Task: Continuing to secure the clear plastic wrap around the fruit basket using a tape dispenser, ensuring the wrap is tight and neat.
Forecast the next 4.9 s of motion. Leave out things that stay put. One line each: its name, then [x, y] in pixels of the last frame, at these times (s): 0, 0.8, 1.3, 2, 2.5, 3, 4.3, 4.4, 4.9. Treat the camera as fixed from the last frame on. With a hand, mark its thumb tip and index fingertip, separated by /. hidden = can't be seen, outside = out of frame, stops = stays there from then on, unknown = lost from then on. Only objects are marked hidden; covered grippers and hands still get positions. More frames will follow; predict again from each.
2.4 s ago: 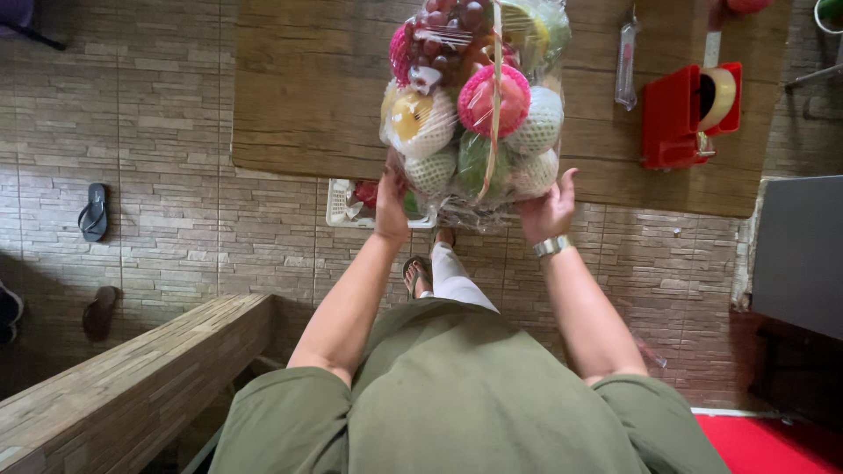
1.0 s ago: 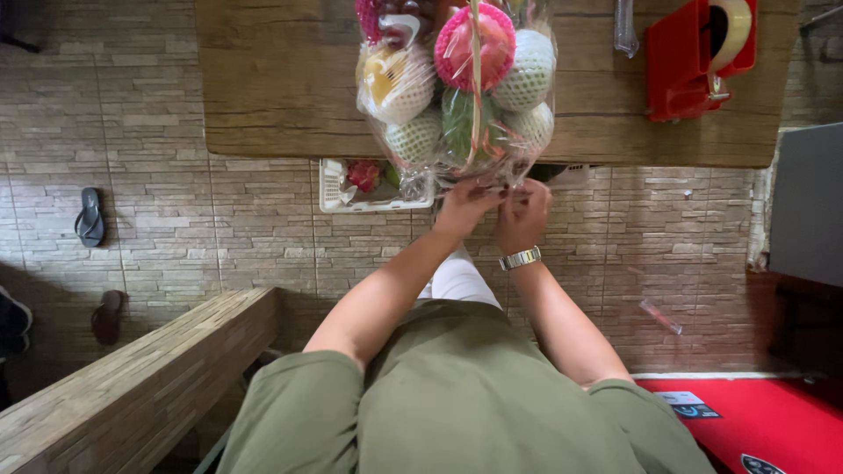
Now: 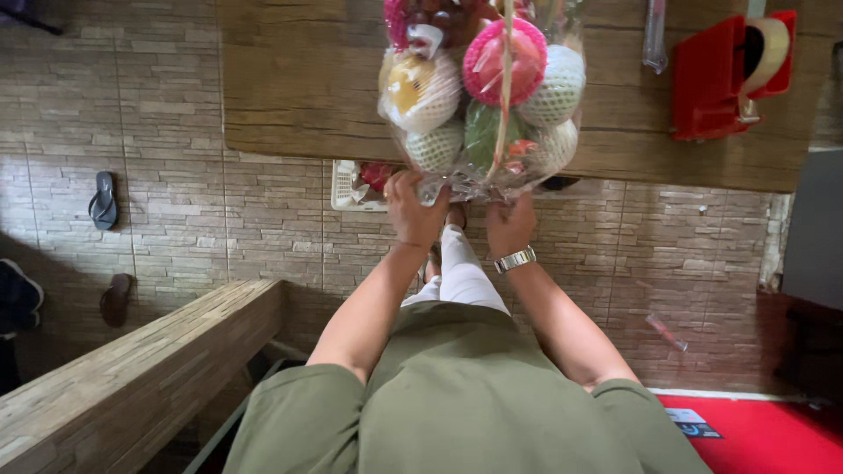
left hand: [444, 186]/[419, 179] [442, 200]/[419, 192] [436, 210]/[430, 207] [443, 210]/[440, 199] [450, 208]/[451, 194] [461, 200]/[464, 194] [469, 208]/[460, 190] [477, 195]/[460, 192] [469, 190]/[454, 190]
right hand: [500, 199]/[507, 194] [474, 218]/[485, 222] [450, 198]/[454, 196] [435, 202]/[451, 191] [487, 185]/[486, 195] [518, 204]/[551, 209] [465, 226]/[467, 213] [464, 229]/[467, 213] [486, 214]/[491, 199]

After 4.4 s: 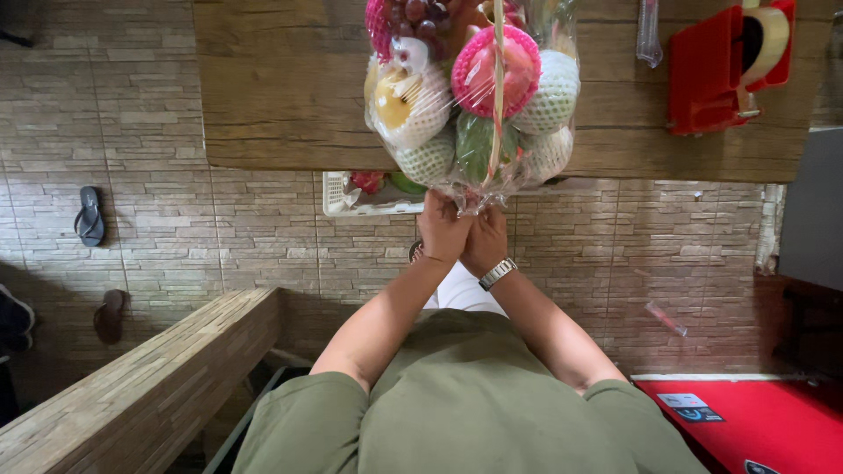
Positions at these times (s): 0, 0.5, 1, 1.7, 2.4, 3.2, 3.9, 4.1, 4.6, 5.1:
fruit basket in clear plastic wrap: [474, 92] [468, 91] [458, 96] [465, 93] [468, 91] [471, 91] [471, 89] [472, 89] [468, 79] [463, 60]
left hand: [471, 202]/[453, 200] [463, 195]/[448, 197] [462, 199]/[445, 203] [464, 193]/[451, 194] [441, 200]/[443, 200] [446, 206]/[448, 200] [457, 202]/[448, 207] [451, 197]/[447, 199] [449, 191]/[432, 202] [447, 191]/[430, 203]
right hand: [459, 234]/[461, 218] [481, 218]/[485, 202] [465, 203]/[479, 180] [471, 221]/[466, 216] [473, 210]/[468, 199] [490, 214]/[496, 210] [489, 201]/[495, 202] [484, 191]/[493, 199] [547, 183]/[550, 181] [740, 95]/[739, 132]

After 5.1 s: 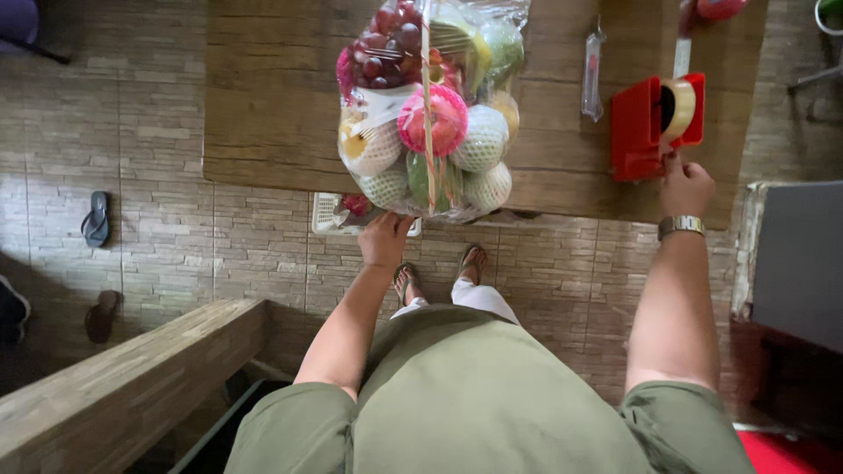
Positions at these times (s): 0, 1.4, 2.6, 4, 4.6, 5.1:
fruit basket in clear plastic wrap: [431, 108] [424, 113] [423, 129] [425, 128] [421, 146] [424, 142]
strip of clear tape: hidden [543, 244] [453, 224] [425, 222] hidden hidden
left hand: [412, 218]/[397, 228] [411, 222]/[403, 230] [411, 218]/[410, 219] [414, 228]/[403, 207] [405, 244]/[397, 221] [405, 239]/[399, 211]
right hand: [671, 153]/[671, 185] [549, 236]/[556, 232] [437, 216]/[470, 219] [422, 220]/[422, 226] [425, 213]/[416, 219] [428, 228]/[432, 227]

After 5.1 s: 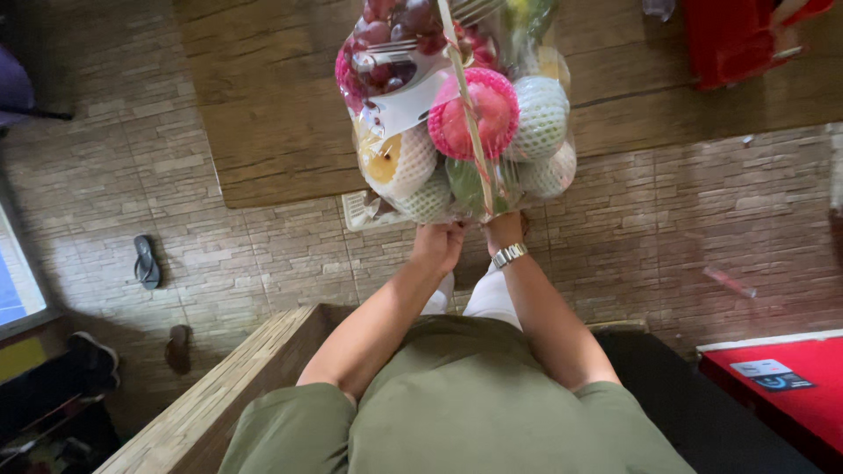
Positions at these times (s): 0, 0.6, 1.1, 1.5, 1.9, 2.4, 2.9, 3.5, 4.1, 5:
fruit basket in clear plastic wrap: [457, 105] [461, 90] [467, 79] [467, 71] [458, 64] [450, 69] [443, 71] [438, 79] [439, 66] [460, 63]
left hand: [458, 221]/[444, 191] [464, 221]/[448, 181] [449, 232]/[449, 216] [458, 224]/[471, 208] [481, 220]/[489, 191] [493, 221]/[494, 197] [507, 196]/[512, 193] [494, 205]/[494, 201] [504, 206]/[493, 201] [535, 219]/[558, 185]
right hand: [480, 203]/[484, 200] [508, 214]/[513, 202] [510, 238]/[511, 222] [540, 191]/[544, 182] [522, 177]/[533, 172] [523, 185]/[533, 173] [518, 210]/[516, 201] [531, 184]/[544, 183] [538, 189]/[549, 188] [551, 157]/[554, 146]

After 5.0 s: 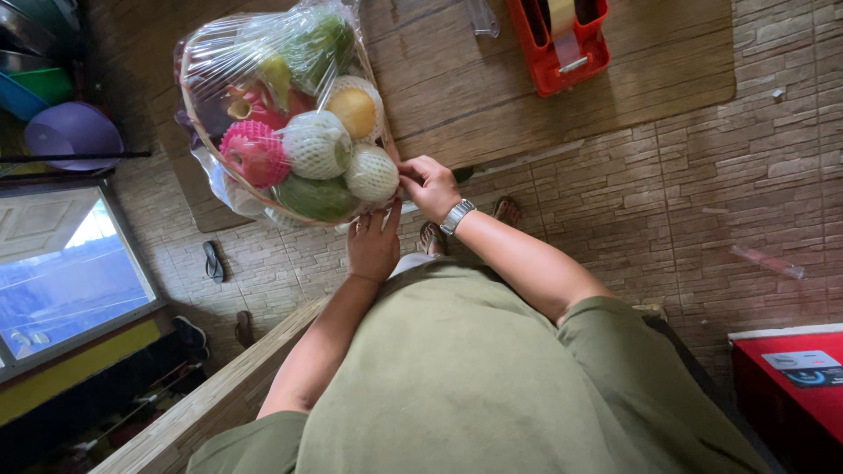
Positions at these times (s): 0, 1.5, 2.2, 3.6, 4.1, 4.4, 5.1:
fruit basket in clear plastic wrap: [290, 116] [297, 125] [297, 134] [311, 131] [327, 126] [328, 129] [323, 140]
left hand: [392, 232]/[399, 203] [408, 222]/[406, 205] [406, 204]/[402, 211] [381, 224]/[372, 217] [382, 217]/[384, 208] [386, 215]/[380, 212] [378, 251]/[382, 234]
right hand: [396, 177]/[394, 168] [423, 151]/[420, 153] [396, 210]/[390, 204] [386, 217]/[393, 217] [395, 211]/[401, 211] [388, 224]/[391, 226] [386, 225]/[390, 226]

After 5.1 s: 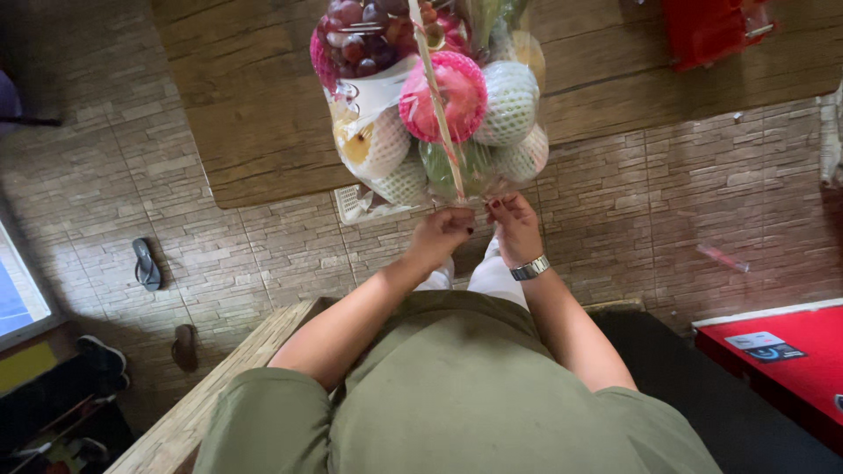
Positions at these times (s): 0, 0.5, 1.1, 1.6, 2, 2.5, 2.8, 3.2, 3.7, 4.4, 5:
fruit basket in clear plastic wrap: [431, 100] [429, 98] [427, 103] [422, 104] [418, 93] [419, 86] [412, 90] [406, 99] [420, 96] [425, 95] [425, 81]
strip of clear tape: hidden hidden hidden hidden hidden hidden [778, 18] [758, 52] [501, 195] hidden hidden
left hand: [474, 233]/[476, 214] [486, 213]/[478, 215] [491, 210]/[486, 203] [505, 182]/[474, 199] [489, 196]/[462, 200] [492, 194]/[481, 189] [490, 194]/[473, 186] [481, 201]/[462, 187] [483, 195]/[477, 195] [494, 192]/[484, 197] [496, 188]/[490, 199]
right hand: [494, 202]/[498, 203] [499, 207]/[504, 207] [499, 192]/[502, 195] [501, 185]/[509, 170] [755, 53]/[797, 47] [754, 11]/[752, 27] [791, 37]/[802, 43] [768, 58]/[766, 68] [508, 196]/[514, 195] [510, 176]/[544, 173] [752, 17]/[751, 43]

